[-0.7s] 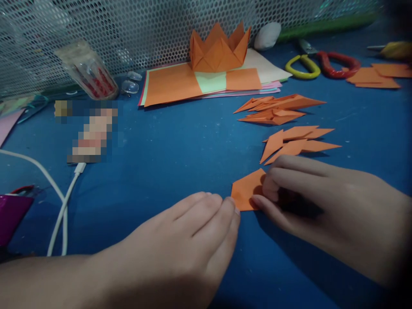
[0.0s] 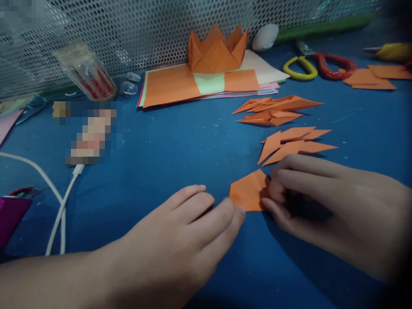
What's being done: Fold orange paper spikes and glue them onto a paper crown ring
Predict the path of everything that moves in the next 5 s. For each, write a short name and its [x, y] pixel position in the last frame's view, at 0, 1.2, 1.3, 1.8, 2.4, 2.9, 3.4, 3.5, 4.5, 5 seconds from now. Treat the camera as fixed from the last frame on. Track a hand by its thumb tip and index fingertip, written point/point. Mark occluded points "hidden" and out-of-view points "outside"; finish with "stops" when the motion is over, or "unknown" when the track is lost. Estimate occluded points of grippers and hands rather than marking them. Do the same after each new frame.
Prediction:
orange paper spike piece: [255, 192] [259, 194] [260, 194] [266, 201] [276, 223] [278, 222] [276, 224] [277, 225] [277, 222] [277, 215]
left hand: [218, 239]/[239, 219] [227, 240]/[244, 215] [229, 240]/[248, 213] [224, 245]/[242, 221] [219, 242]/[242, 217] [217, 241]/[242, 220] [223, 239]/[243, 215] [223, 235]/[243, 212] [224, 234]/[244, 213] [222, 235]/[247, 216]

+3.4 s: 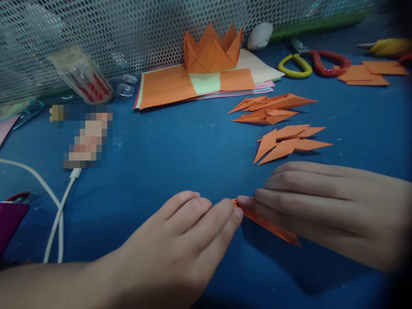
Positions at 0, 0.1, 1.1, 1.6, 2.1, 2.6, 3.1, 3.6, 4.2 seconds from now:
orange paper spike piece: [272, 223] [272, 225] [272, 221] [273, 215] [249, 198] [241, 188] [236, 203] [234, 211] [234, 209]
left hand: [219, 239]/[240, 214] [219, 236]/[239, 212] [220, 235]/[241, 213] [218, 236]/[243, 215] [225, 231]/[239, 219] [231, 259]/[243, 225] [241, 261]/[260, 253] [251, 285]/[266, 266] [246, 282]/[269, 263]
right hand: [274, 219]/[256, 230] [275, 218]/[259, 232] [283, 219]/[260, 201] unknown

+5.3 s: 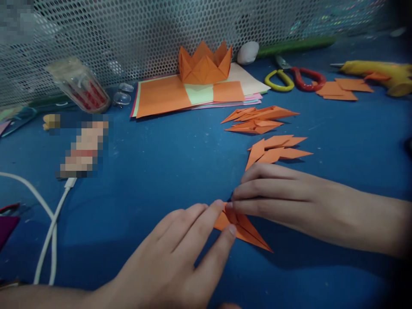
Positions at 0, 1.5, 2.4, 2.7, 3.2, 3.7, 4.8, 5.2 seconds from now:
orange paper spike piece: [239, 227] [240, 226] [237, 216] [237, 216] [238, 217] [236, 212] [230, 203] [230, 203]
left hand: outside/[226, 230] [232, 294]/[229, 220] [241, 289]/[224, 230] [235, 281]/[227, 228] [231, 270]/[229, 230] [228, 268]/[227, 228] [230, 266]/[230, 229] [229, 271]/[235, 234]
right hand: [259, 205]/[226, 210] [251, 223]/[246, 218] [269, 215]/[244, 212] [271, 218]/[244, 219] [251, 204]/[232, 203] [261, 207]/[241, 218] [241, 208]/[244, 220] [240, 205]/[248, 220]

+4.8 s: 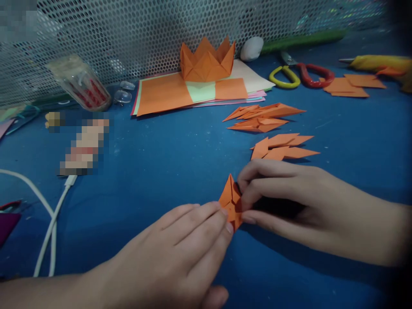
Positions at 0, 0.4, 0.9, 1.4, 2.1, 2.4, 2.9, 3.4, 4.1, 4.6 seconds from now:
left hand: [230, 270]/[230, 230] [229, 276]/[236, 236] [207, 258]/[235, 233] [208, 258]/[236, 235] [226, 268]/[235, 229] [235, 279]/[235, 230] [230, 272]/[230, 229] [230, 269]/[229, 233] [228, 272]/[231, 231] [232, 275]/[233, 236]
right hand: [242, 209]/[246, 221] [241, 206]/[249, 222] [251, 207]/[231, 226] [271, 223]/[236, 229] [263, 225]/[251, 230] [254, 222]/[239, 220] [254, 218]/[235, 215] [271, 213]/[238, 218] [256, 218]/[238, 217] [232, 206]/[236, 215]

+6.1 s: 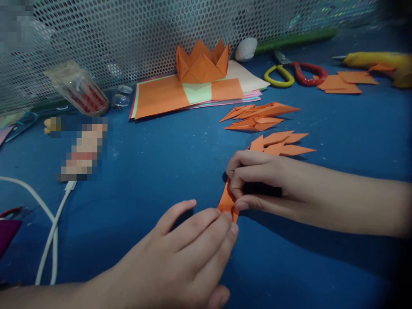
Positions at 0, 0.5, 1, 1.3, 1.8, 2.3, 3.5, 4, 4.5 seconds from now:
orange paper spike piece: [229, 202] [227, 201] [229, 202] [243, 198] [252, 221] [239, 206] [245, 219] stops
left hand: [231, 271]/[235, 235] [230, 269]/[237, 231] [230, 271]/[236, 233] [230, 279]/[237, 222] [227, 268]/[245, 249] [233, 272]/[247, 242] [229, 265]/[245, 245] [229, 267]/[246, 245] [234, 283]/[233, 226]
right hand: [229, 198]/[241, 209] [226, 201]/[241, 210] [227, 199]/[233, 191] [235, 199]/[227, 198] [238, 203]/[235, 210] [243, 208]/[231, 213] [240, 204]/[234, 219] [240, 212]/[242, 230] unknown

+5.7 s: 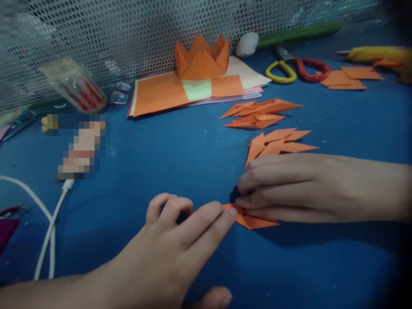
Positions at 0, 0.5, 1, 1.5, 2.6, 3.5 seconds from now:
orange paper spike piece: [250, 218] [249, 217] [235, 208] [233, 203] [227, 203] [226, 203]
left hand: [233, 278]/[231, 215] [232, 285]/[233, 215] [237, 279]/[249, 251] [214, 249]/[231, 215] [217, 249]/[230, 216] [224, 199]/[208, 214]
right hand: [254, 207]/[243, 214] [278, 271]/[260, 218] [254, 222]/[236, 214] [259, 209]/[234, 215] [239, 206]/[234, 216] [239, 194]/[244, 212]

